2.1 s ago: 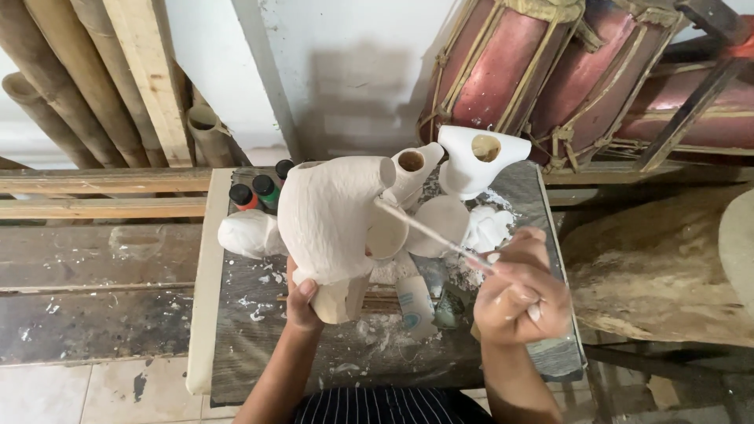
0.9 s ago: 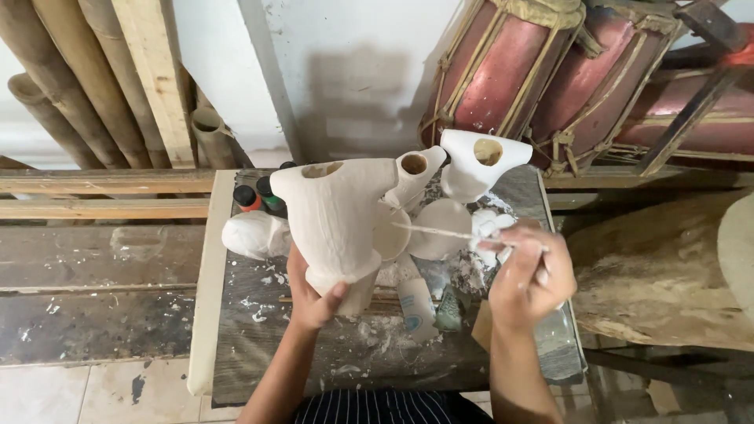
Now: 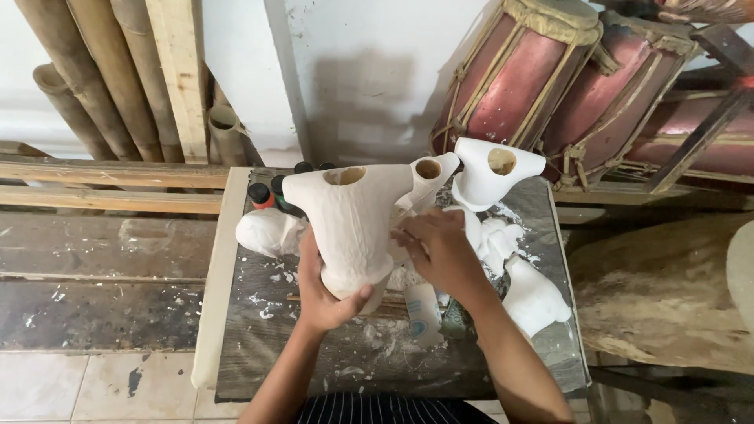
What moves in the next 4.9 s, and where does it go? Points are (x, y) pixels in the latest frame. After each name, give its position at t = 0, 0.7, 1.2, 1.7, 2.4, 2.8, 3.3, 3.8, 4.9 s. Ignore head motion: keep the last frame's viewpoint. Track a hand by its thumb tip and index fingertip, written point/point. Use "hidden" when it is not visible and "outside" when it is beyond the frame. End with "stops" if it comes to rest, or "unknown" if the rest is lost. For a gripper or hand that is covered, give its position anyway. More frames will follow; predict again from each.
thin paint-covered paintbrush: hidden (459, 220) (439, 276) (440, 285) (445, 278) (441, 258) (466, 224) (454, 263) (486, 224)
left hand: (372, 289)/(324, 209) (346, 290)/(337, 229) (333, 289)/(332, 234) (335, 290)/(334, 233) (340, 290)/(336, 235) (345, 293)/(338, 231) (357, 297)/(345, 232) (345, 289)/(331, 224) (358, 290)/(332, 220)
right hand: (404, 237)/(397, 235) (538, 213)/(506, 220) (519, 285)/(500, 282) (520, 305)/(491, 301) (519, 286)/(498, 301) (506, 296)/(487, 294) (557, 226)/(530, 225) (542, 268)/(519, 266) (576, 229)/(539, 229)

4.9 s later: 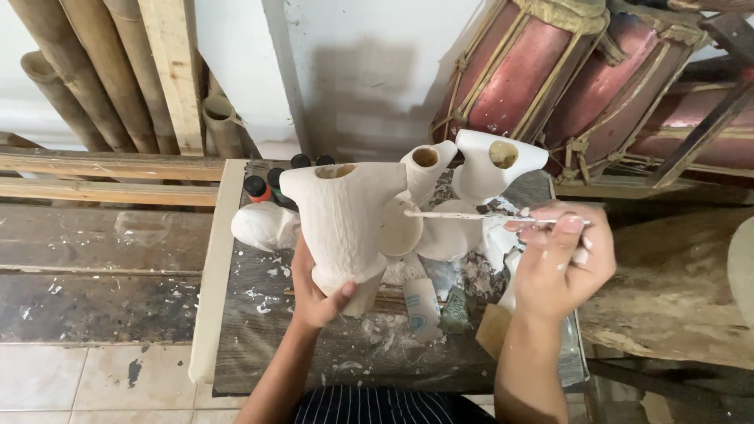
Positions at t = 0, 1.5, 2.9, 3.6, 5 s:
thin paint-covered paintbrush: (489, 218) (461, 254) (464, 218) (459, 245) (452, 263)
left hand: (357, 284)/(331, 212) (356, 290)/(337, 219) (363, 294)/(331, 219) (359, 296)/(333, 224) (362, 296)/(336, 228)
right hand: (581, 224)/(542, 224) (550, 282)/(528, 267) (539, 264)/(522, 248) (523, 293)/(513, 286) (519, 302)/(509, 295)

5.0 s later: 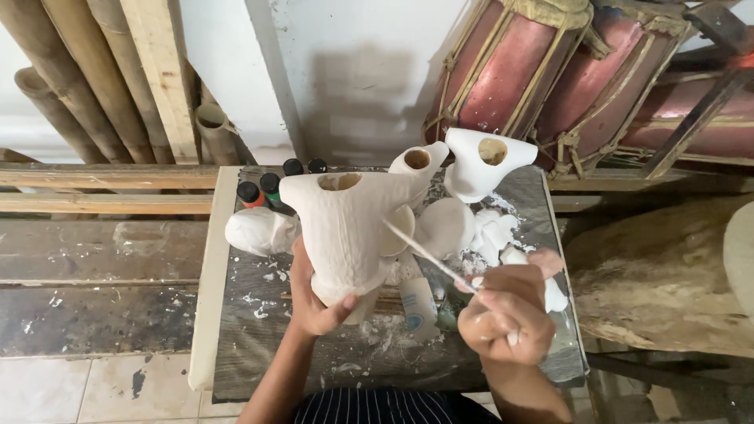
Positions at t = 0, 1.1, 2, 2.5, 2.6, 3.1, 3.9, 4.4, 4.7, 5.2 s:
large white-painted wooden puppet torso: (343, 240) (343, 241) (344, 240) (325, 234) (325, 234) (333, 237) (338, 244) (330, 240) stops
thin paint-covered paintbrush: (438, 263) (462, 217) (430, 249) (413, 220) (397, 225) (397, 230) (449, 189) (431, 267) (447, 201) (430, 282)
left hand: (353, 299)/(325, 232) (354, 299)/(328, 224) (355, 298)/(336, 238) (352, 289)/(303, 215) (348, 287)/(296, 214) (361, 292)/(304, 213) (350, 308)/(321, 229) (343, 298)/(314, 223) (344, 300)/(317, 228) (340, 300)/(316, 234)
right hand: (505, 299)/(495, 292) (553, 243)/(531, 233) (491, 278)/(483, 283) (441, 206)/(426, 213) (409, 224)/(403, 221) (413, 226)/(403, 228) (534, 171)/(498, 181) (513, 279)/(490, 275) (529, 195)/(500, 200) (505, 299)/(487, 295)

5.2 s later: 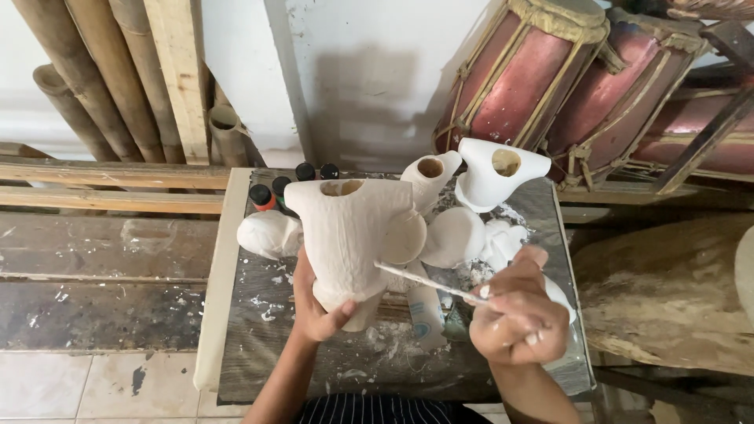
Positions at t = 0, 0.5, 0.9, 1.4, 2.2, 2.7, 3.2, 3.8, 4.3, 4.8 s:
thin paint-covered paintbrush: (445, 289) (450, 221) (459, 256) (445, 289) (442, 300) (430, 253) (467, 228) (446, 282) (436, 259) (471, 216)
left hand: (352, 304)/(330, 237) (357, 304)/(331, 231) (359, 303)/(333, 227) (355, 298)/(332, 235) (358, 299)/(333, 233) (362, 301)/(344, 235) (362, 303)/(348, 237) (361, 300)/(344, 238) (362, 298)/(343, 229) (363, 298)/(335, 219)
right hand: (521, 308)/(503, 303) (541, 241)/(514, 235) (546, 278)/(524, 269) (520, 303)/(501, 308) (514, 310)/(500, 328) (498, 291)/(491, 285) (551, 231)/(528, 223) (524, 291)/(512, 293) (490, 289)/(487, 303) (559, 212)/(525, 214)

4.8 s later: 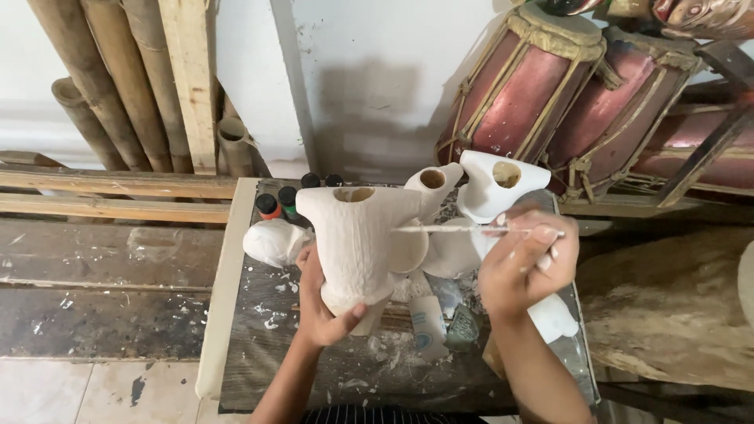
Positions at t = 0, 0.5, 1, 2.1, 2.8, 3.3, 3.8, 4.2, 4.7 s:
large white-painted wooden puppet torso: (355, 251) (356, 249) (363, 251) (377, 247) (373, 250) (370, 247) (370, 250) stops
thin paint-covered paintbrush: (471, 230) (468, 236) hidden (485, 211) (480, 223) (440, 317) (471, 228) (458, 295) (445, 256)
left hand: (364, 309)/(339, 231) (380, 302)/(335, 220) (384, 305)/(327, 232) (399, 304)/(344, 231) (395, 308)/(333, 223) (391, 302)/(336, 227) (388, 307)/(340, 239) stops
right hand: (557, 227)/(524, 229) (526, 246)/(503, 242) (413, 248)/(416, 256) (570, 208)/(534, 203) (563, 213)/(532, 210) (489, 326)/(491, 347) (552, 229)/(536, 221) (535, 304)/(519, 305) (518, 276)/(494, 275)

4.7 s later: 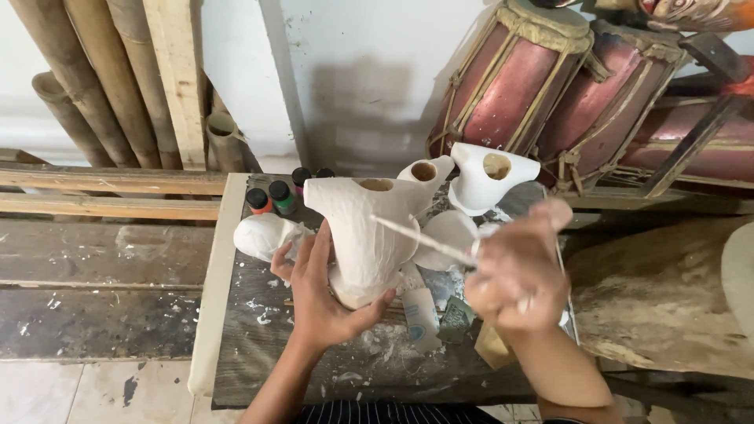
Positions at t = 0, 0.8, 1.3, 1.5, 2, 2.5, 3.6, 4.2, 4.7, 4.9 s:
thin paint-covered paintbrush: (438, 246) (421, 284) (466, 199) (430, 254) (467, 220) (423, 313) (467, 196) (448, 263) (417, 269) (419, 300)
left hand: (388, 302)/(325, 214) (392, 294)/(333, 221) (392, 302)/(328, 214) (388, 300)/(326, 213) (383, 297)/(330, 225) (382, 296)/(328, 223) (383, 302)/(332, 231) (394, 291)/(328, 221) (395, 283)/(323, 211) (392, 285)/(324, 212)
right hand: (510, 264)/(487, 264) (463, 295)/(463, 330) (546, 186)/(512, 185) (484, 279)/(475, 285) (551, 219)/(522, 218) (467, 319)/(472, 343) (541, 188)/(516, 187) (522, 263)/(497, 279) (465, 283)/(464, 314) (462, 305)/(460, 336)

